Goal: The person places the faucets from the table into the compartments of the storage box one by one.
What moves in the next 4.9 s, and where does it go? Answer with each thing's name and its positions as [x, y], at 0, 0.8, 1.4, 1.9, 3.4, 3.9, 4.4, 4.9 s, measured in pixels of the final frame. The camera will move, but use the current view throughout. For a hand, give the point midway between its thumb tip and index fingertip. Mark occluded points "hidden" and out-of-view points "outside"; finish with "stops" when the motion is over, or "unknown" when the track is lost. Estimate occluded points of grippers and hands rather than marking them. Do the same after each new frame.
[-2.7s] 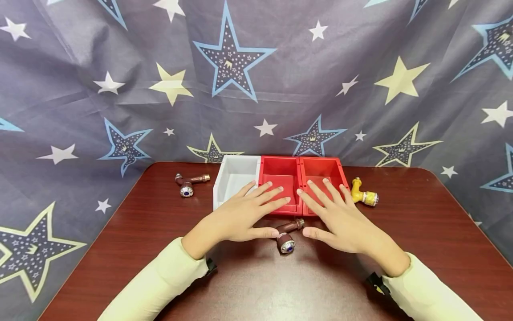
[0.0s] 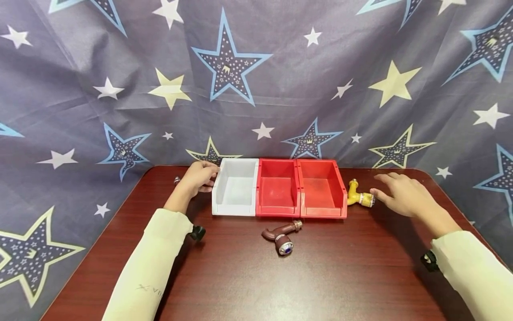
yellow faucet: [359, 196] [359, 196] [359, 196] [359, 196] [360, 197] [362, 192] [368, 182] [369, 165]
right hand: [364, 183] [372, 191] [369, 190] [365, 195] [362, 204] [364, 202] [367, 194] [369, 178]

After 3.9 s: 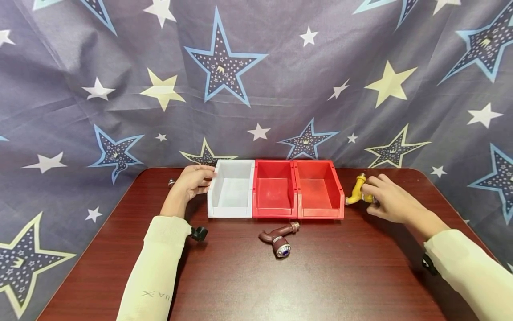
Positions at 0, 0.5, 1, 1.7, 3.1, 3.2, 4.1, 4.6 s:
yellow faucet: [359, 193] [364, 183] [366, 166] [335, 169] [310, 186] stops
right hand: [360, 203] [363, 194] [365, 178] [338, 179] [313, 186] [312, 186] [308, 188] [307, 186]

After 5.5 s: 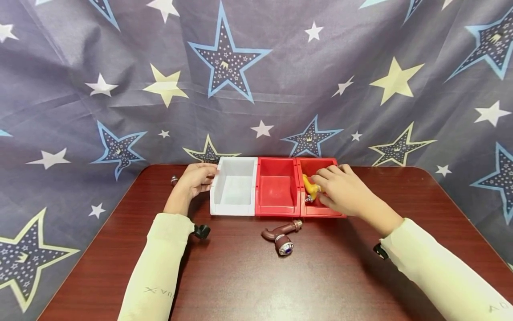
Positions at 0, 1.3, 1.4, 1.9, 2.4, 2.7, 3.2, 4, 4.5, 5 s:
brown faucet: [281, 236] [281, 236] [271, 235] [273, 233] [272, 234] [277, 234] [277, 239] [277, 244] [280, 243] [278, 223]
right hand: [308, 187] [271, 245] [271, 246] [270, 248] [272, 248] [279, 249] [283, 250] [286, 247] [287, 245] [285, 227]

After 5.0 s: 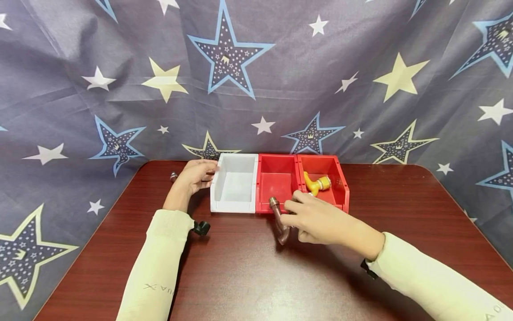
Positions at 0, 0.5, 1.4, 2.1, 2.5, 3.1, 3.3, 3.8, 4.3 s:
brown faucet: [280, 222] [280, 190] [272, 178] [268, 187] [269, 189] stops
right hand: [286, 225] [283, 197] [271, 183] [267, 192] [267, 191] [268, 191] [268, 191] stops

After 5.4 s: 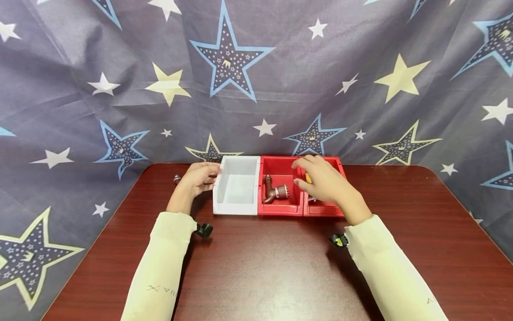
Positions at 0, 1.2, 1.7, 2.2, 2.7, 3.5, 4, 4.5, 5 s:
left hand: [216, 169] [216, 169] [216, 169] [216, 169] [216, 168] [216, 168] [211, 165] [199, 165] [189, 171]
right hand: [287, 175] [336, 164] [342, 172] [338, 176] stops

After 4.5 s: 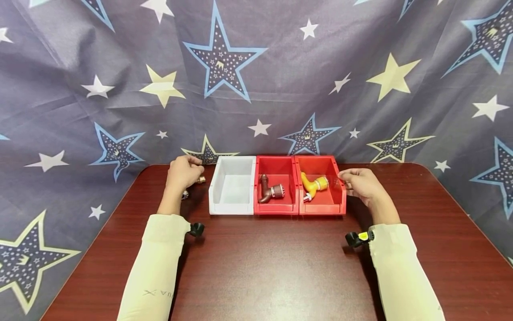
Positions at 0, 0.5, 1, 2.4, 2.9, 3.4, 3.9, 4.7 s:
brown faucet: [189, 187] [189, 187] [191, 182] [190, 178] [193, 174] [195, 186] stops
left hand: [195, 165] [185, 172] [185, 184] [185, 183] [187, 187] [192, 186] [191, 188] [191, 183]

